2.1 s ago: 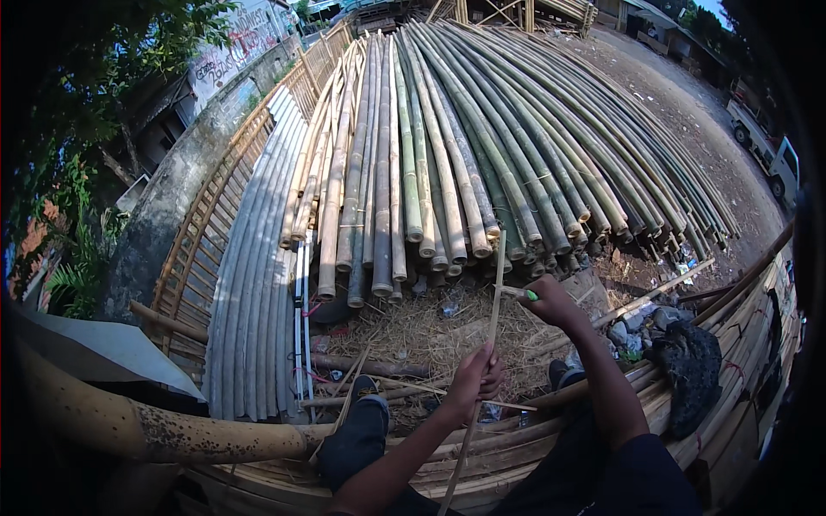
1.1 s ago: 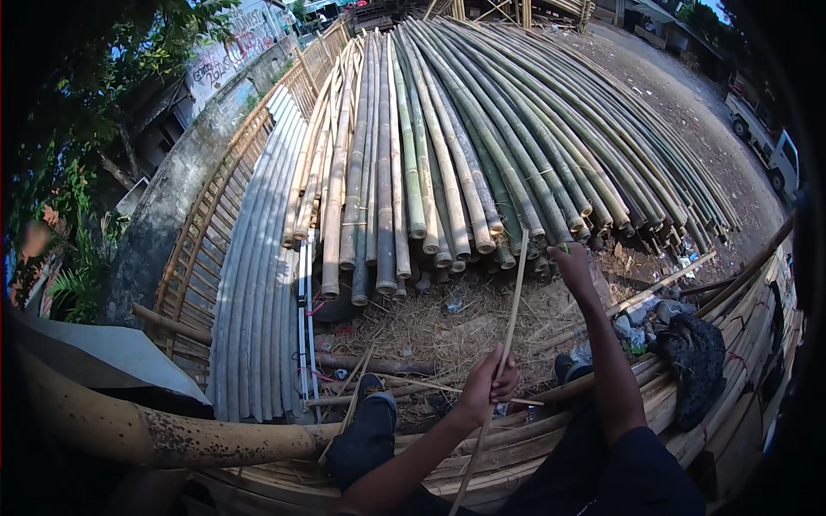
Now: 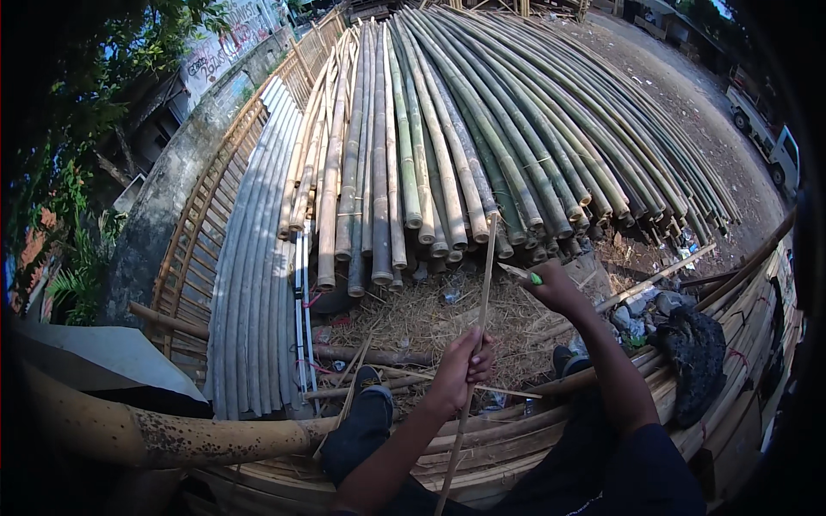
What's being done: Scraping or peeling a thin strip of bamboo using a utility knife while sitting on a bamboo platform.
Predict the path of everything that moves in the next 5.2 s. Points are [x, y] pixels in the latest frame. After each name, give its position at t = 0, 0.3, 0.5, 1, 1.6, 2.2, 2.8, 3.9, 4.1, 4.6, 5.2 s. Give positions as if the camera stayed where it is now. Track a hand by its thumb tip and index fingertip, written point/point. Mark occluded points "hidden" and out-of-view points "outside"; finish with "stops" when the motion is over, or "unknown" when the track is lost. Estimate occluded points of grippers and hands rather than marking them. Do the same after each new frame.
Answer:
long thin bamboo strip: [476, 355] [487, 359] [491, 360] [529, 382] [500, 361] [494, 360] [482, 359] [488, 360] [492, 361] [491, 358] [499, 365]
green-handled knife: [528, 276] [496, 317] [506, 288] [588, 239] [508, 298] [536, 259] [488, 322] [488, 318] [499, 274] [506, 296] [510, 278]
left hand: [473, 324]/[487, 337] [488, 332]/[494, 348] [489, 333]/[496, 348] [527, 375]/[533, 391] [503, 343]/[505, 367] [491, 333]/[497, 354] [484, 330]/[491, 343] [494, 343]/[498, 354] [501, 346]/[504, 358] [489, 334]/[499, 348] [500, 347]/[504, 362]
right hand: [520, 281]/[533, 283] [503, 310]/[506, 304] [513, 284]/[517, 281] [585, 237]/[591, 243] [512, 295]/[519, 290] [545, 276]/[550, 268] [497, 320]/[501, 314] [499, 310]/[503, 306] [506, 276]/[513, 275] [497, 302]/[510, 300] [518, 273]/[522, 272]

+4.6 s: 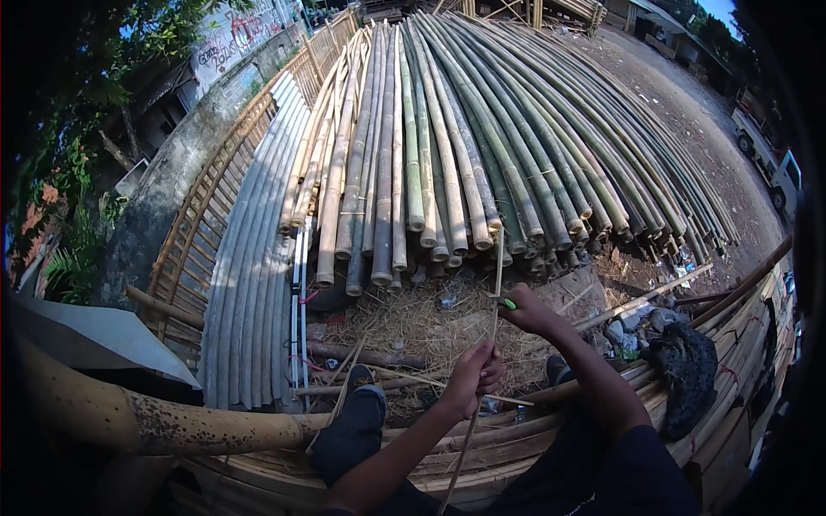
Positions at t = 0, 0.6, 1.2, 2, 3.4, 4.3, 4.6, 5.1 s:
long thin bamboo strip: [488, 361] [495, 369] [487, 365] [485, 366] [484, 361] [471, 366] [493, 376] [502, 378]
green-handled knife: [503, 302] [508, 285] [511, 280] [495, 301] [487, 321] [544, 252] [520, 259] [550, 253]
left hand: [486, 337]/[496, 351] [497, 351]/[500, 366] [492, 349]/[496, 365] [489, 345]/[492, 360] [490, 341]/[494, 355] [471, 333]/[484, 347] [501, 356]/[504, 372] [512, 361]/[513, 374]
right hand: [494, 307]/[507, 306] [517, 281]/[520, 280] [517, 277]/[523, 277] [502, 296]/[504, 295] [497, 320]/[498, 316] [535, 254]/[538, 260] [524, 264]/[529, 265] [531, 254]/[539, 267]

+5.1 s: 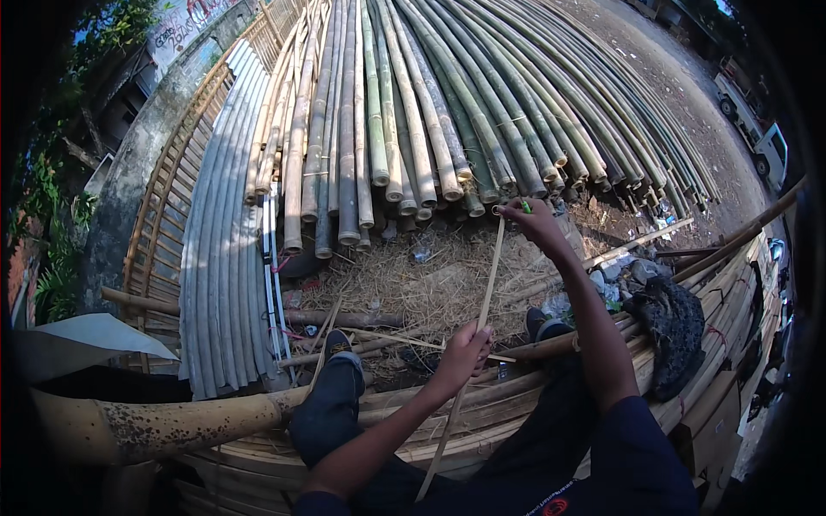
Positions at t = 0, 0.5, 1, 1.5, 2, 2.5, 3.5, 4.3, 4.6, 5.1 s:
long thin bamboo strip: [476, 342] [483, 336] [476, 335] [481, 333] [465, 328] [504, 354] [472, 329] [473, 327] [472, 323] [460, 325]
green-handled knife: [523, 203] [557, 193] [531, 209] [529, 207] [475, 269] [570, 200] [533, 205] [525, 211] [518, 209] [505, 219]
left hand: [486, 323]/[488, 337] [483, 320]/[491, 338] [480, 318]/[484, 324] [477, 314]/[488, 323] [460, 304]/[465, 327] [497, 338]/[499, 364] [471, 307]/[484, 321] [475, 310]/[482, 320] [473, 305]/[480, 315] unknown
right hand: [501, 204]/[512, 219] [536, 190]/[537, 203] [507, 216]/[506, 218] [509, 211]/[507, 224] [475, 267]/[486, 264] [566, 197]/[573, 208] [527, 209]/[534, 217] [510, 206]/[507, 224] [497, 210]/[495, 224] [481, 227]/[477, 236]

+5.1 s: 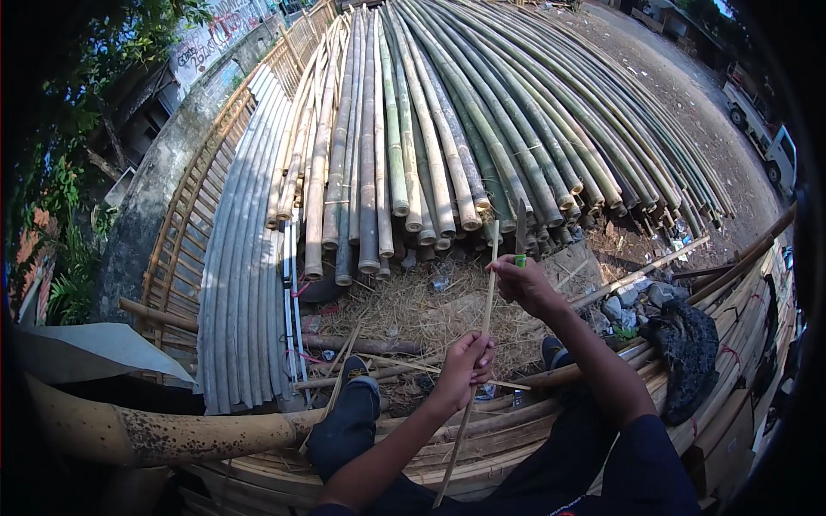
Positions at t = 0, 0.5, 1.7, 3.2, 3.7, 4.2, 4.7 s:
long thin bamboo strip: [475, 353] [465, 355] [372, 122] [475, 295] [505, 274] [474, 287] [519, 339]
green-handled knife: [520, 252] [492, 274] [480, 279] [473, 303] [504, 302] [448, 377] [497, 280]
right hand: [497, 260]/[493, 268] [475, 296]/[488, 298] [465, 284]/[471, 290] [477, 315]/[484, 314] [490, 313]/[488, 314] [461, 382]/[466, 374] [497, 288]/[500, 295]

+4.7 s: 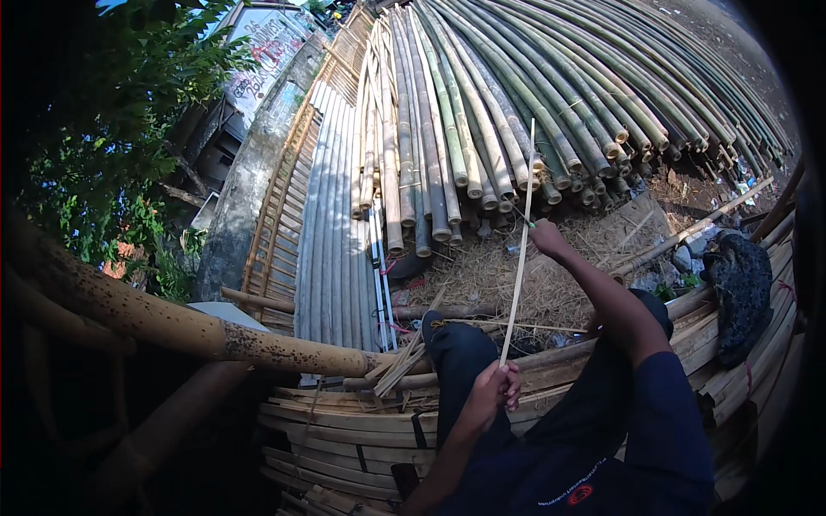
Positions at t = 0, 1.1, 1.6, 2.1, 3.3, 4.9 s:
long thin bamboo strip: [523, 252] [457, 246] [472, 203] [456, 233] [476, 243] hidden
green-handled knife: [527, 221] [477, 291] [484, 264] [485, 273] [478, 284] [477, 305]
left hand: [506, 363]/[517, 369] [477, 305]/[481, 314] [473, 317]/[473, 325] [463, 341]/[470, 357] [454, 331]/[451, 340] [450, 290]/[447, 283]
right hand: [526, 227]/[533, 234] [488, 294]/[494, 288] [499, 258]/[506, 257] [493, 282]/[502, 276] [492, 293]/[502, 286] [478, 315]/[485, 314]

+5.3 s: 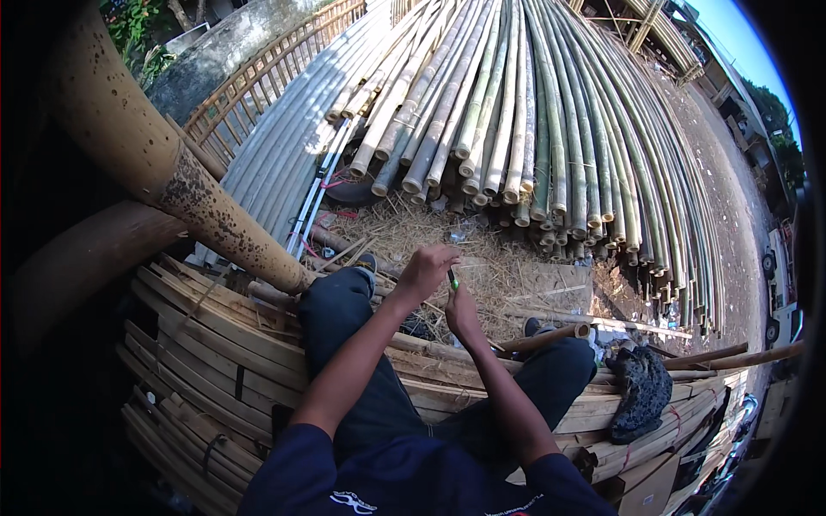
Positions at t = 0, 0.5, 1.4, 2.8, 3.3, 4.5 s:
green-handled knife: [452, 275] [453, 269] [437, 267] [460, 284] [461, 275] [445, 279]
small bamboo sliver: [458, 261] [452, 265] [441, 252] [466, 257] [466, 263] [447, 264]

